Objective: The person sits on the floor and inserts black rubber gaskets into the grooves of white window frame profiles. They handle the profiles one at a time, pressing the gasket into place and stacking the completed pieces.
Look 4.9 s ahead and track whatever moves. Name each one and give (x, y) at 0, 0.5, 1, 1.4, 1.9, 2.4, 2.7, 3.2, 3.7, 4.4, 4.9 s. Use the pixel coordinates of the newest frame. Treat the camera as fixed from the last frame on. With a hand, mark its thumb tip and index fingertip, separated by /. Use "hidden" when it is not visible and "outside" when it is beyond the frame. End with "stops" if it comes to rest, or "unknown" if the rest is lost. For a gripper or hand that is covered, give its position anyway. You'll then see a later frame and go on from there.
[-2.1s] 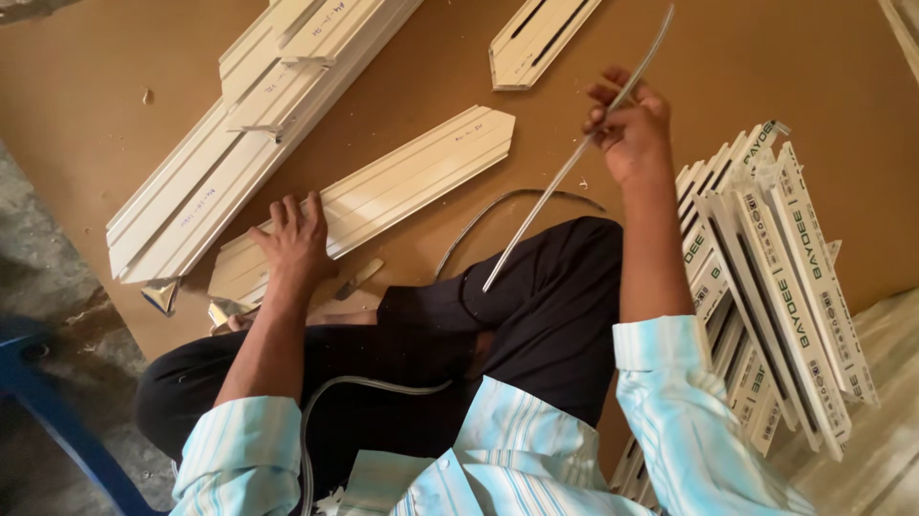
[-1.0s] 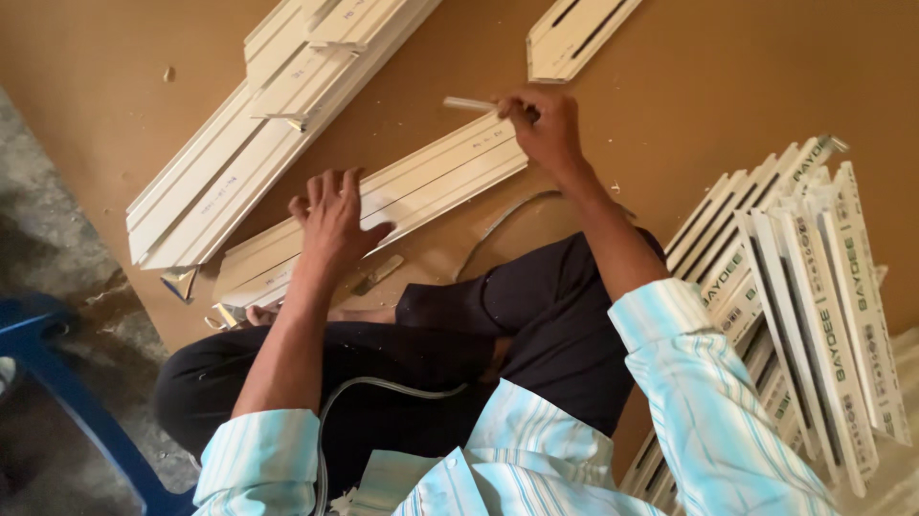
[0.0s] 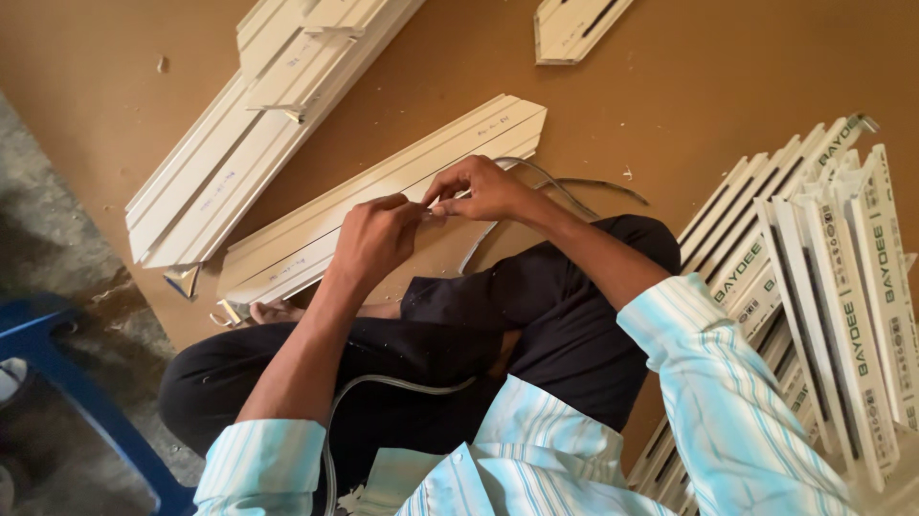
black gasket strip: (524, 163) (596, 141) (626, 79) (651, 26) (634, 28) (630, 26) (630, 25) (625, 29) (617, 37) (463, 137) (452, 140)
left hand: (418, 218)/(427, 210) (394, 230)/(378, 179) (380, 243)/(360, 183) (383, 253)/(362, 176) (378, 253)/(362, 176) (379, 257)/(361, 178) (381, 257)/(361, 177) (382, 255)/(361, 177) (381, 259)/(360, 177) (382, 256)/(355, 179) (384, 251)/(363, 163)
right hand: (437, 212)/(425, 204) (631, 45)/(634, 31) (608, 55)/(603, 49) (552, 95)/(547, 89) (532, 102)/(521, 100) (531, 104)/(517, 102) (528, 104)/(515, 100) (512, 106)/(512, 93) (500, 123)/(510, 43) (385, 182)/(384, 145) (470, 178)/(469, 126)

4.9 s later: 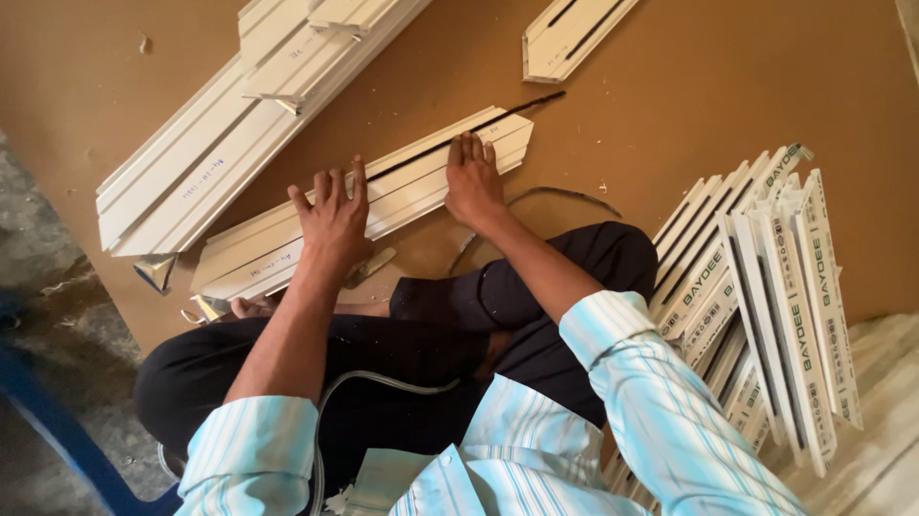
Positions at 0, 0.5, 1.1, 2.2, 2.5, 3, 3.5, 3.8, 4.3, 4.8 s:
black gasket strip: (445, 143) (441, 147) (383, 175) (354, 188) stops
black gasket strip: (520, 193) (520, 193) (520, 193) (520, 193) (520, 193) (522, 193) (618, 154) (637, 155) (628, 146) (622, 144)
left hand: (369, 249)/(355, 158) (377, 250)/(358, 158) (371, 251)/(352, 153) (366, 248)/(353, 155) (368, 248)/(350, 156) (357, 252)/(350, 158) stops
right hand: (457, 183)/(460, 132) (457, 182)/(456, 134) (434, 205)/(415, 151) (433, 201)/(414, 163) (461, 233)/(444, 225) (458, 266)/(446, 254) (550, 151)/(549, 139) (556, 159)/(552, 149) (537, 150)/(532, 145) (529, 146)/(522, 139)

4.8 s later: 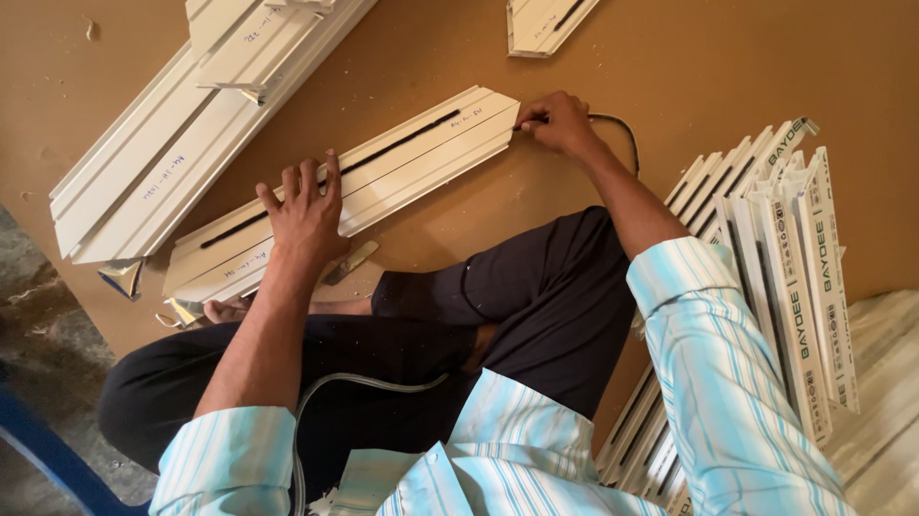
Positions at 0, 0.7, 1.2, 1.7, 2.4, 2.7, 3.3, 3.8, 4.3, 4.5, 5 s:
black gasket strip: (619, 120) (618, 120) (618, 119) (617, 120) (620, 123) (621, 124) (610, 118) (608, 117) (607, 117) (594, 116) (505, 129)
right hand: (520, 124)/(513, 117) (522, 123)/(516, 117) (521, 123)/(515, 117) (516, 123)/(513, 118) (521, 124)/(519, 115) (521, 123)/(519, 115) (514, 121)/(517, 112) (511, 123)/(516, 115) (503, 131)/(534, 67) (492, 138)/(521, 50) (403, 191)/(417, 103)

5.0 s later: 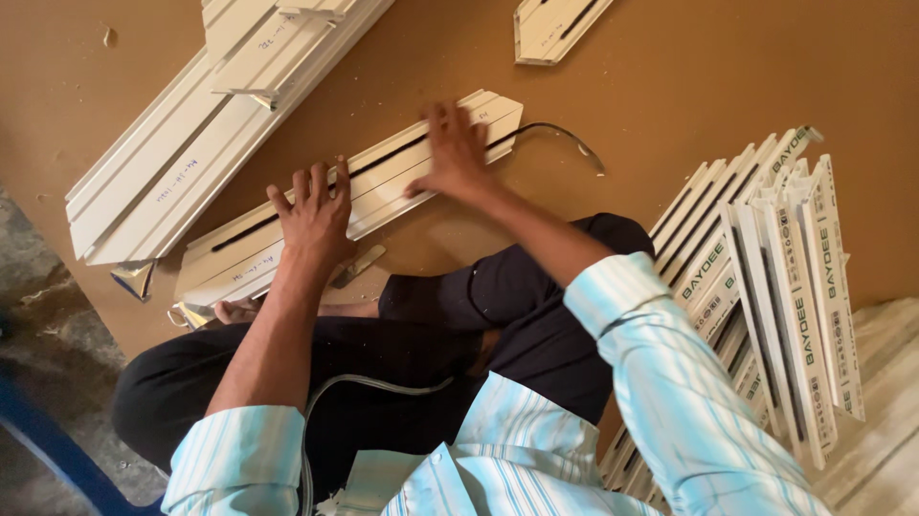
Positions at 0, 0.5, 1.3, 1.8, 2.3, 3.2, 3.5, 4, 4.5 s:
black gasket strip: (510, 135) (461, 161) (440, 171) (405, 193) (398, 197) (392, 199) (391, 198) (378, 205) (372, 208)
left hand: (344, 245)/(339, 160) (351, 232)/(338, 153) (347, 228)/(338, 152) (354, 231)/(336, 152) (352, 212)/(337, 148) (346, 232)/(337, 152) stops
right hand: (408, 195)/(423, 109) (399, 204)/(392, 159) (435, 228)/(417, 175) (388, 266)/(358, 211) (373, 248)/(343, 212) (442, 226)/(425, 180) (435, 226)/(417, 184) (421, 227)/(401, 190) (420, 227)/(396, 192)

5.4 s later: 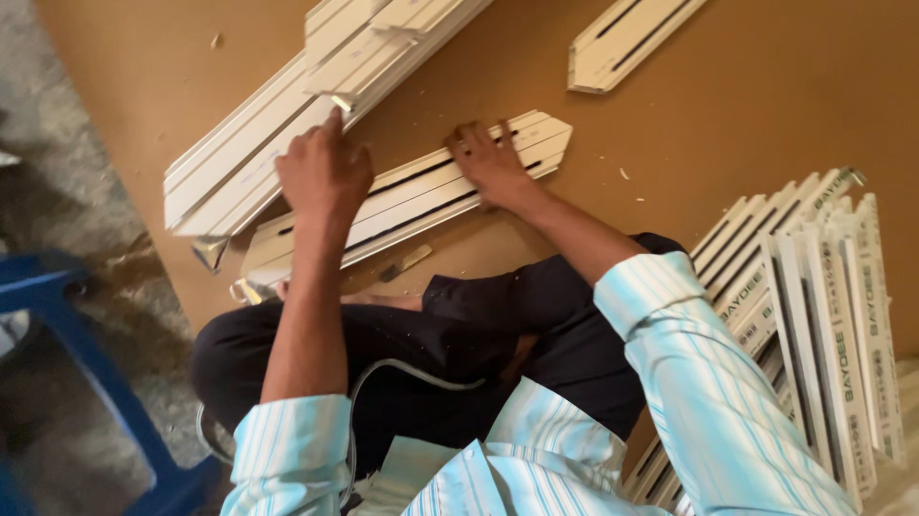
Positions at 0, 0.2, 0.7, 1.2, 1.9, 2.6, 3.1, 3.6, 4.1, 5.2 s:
white mitred window profile: (406, 198) (405, 206) (408, 225) (419, 218) (623, 200) (782, 79) (677, 97) (663, 95) (671, 86) (684, 73)
black gasket strip: (398, 181) (399, 185) (406, 203) (411, 203) (621, 180) (795, 47) (678, 83) (659, 80) (664, 72) (675, 60)
black gasket strip: (421, 216) (417, 223) (413, 240) (418, 232) (613, 211) (812, 51) (704, 88) (684, 94) (690, 90) (700, 81)
left hand: (360, 150)/(339, 111) (354, 145)/(333, 109) (312, 120)/(297, 89) (222, 108)/(228, 82) (212, 110)/(216, 80) (201, 127)/(208, 94) (208, 144)/(218, 116) (218, 140)/(230, 115) (218, 146)/(230, 111) (233, 108)/(238, 94)
right hand: (485, 205)/(447, 137) (486, 210)/(450, 148) (490, 252)/(471, 177) (496, 244)/(475, 172) (662, 261)/(662, 164) (749, 94)/(849, 98) (633, 99)/(711, 91) (629, 92)/(687, 82) (621, 111)/(693, 84) unknown

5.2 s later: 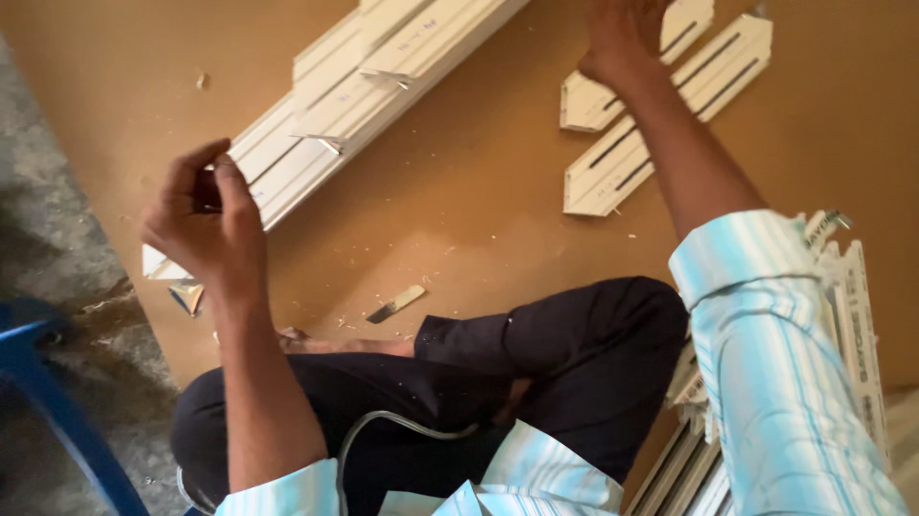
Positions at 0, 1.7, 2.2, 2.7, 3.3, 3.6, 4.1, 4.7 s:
white mitred window profile: (445, 17) hidden hidden (515, 66) (403, 240) (392, 216) (407, 221) (410, 200)
left hand: (217, 160)/(224, 145) (230, 166)/(233, 150) (229, 171)/(231, 149) (216, 160)/(221, 143) (163, 150)/(172, 128) (177, 143)/(189, 125) (196, 149)/(210, 128) (319, 217)/(315, 215)

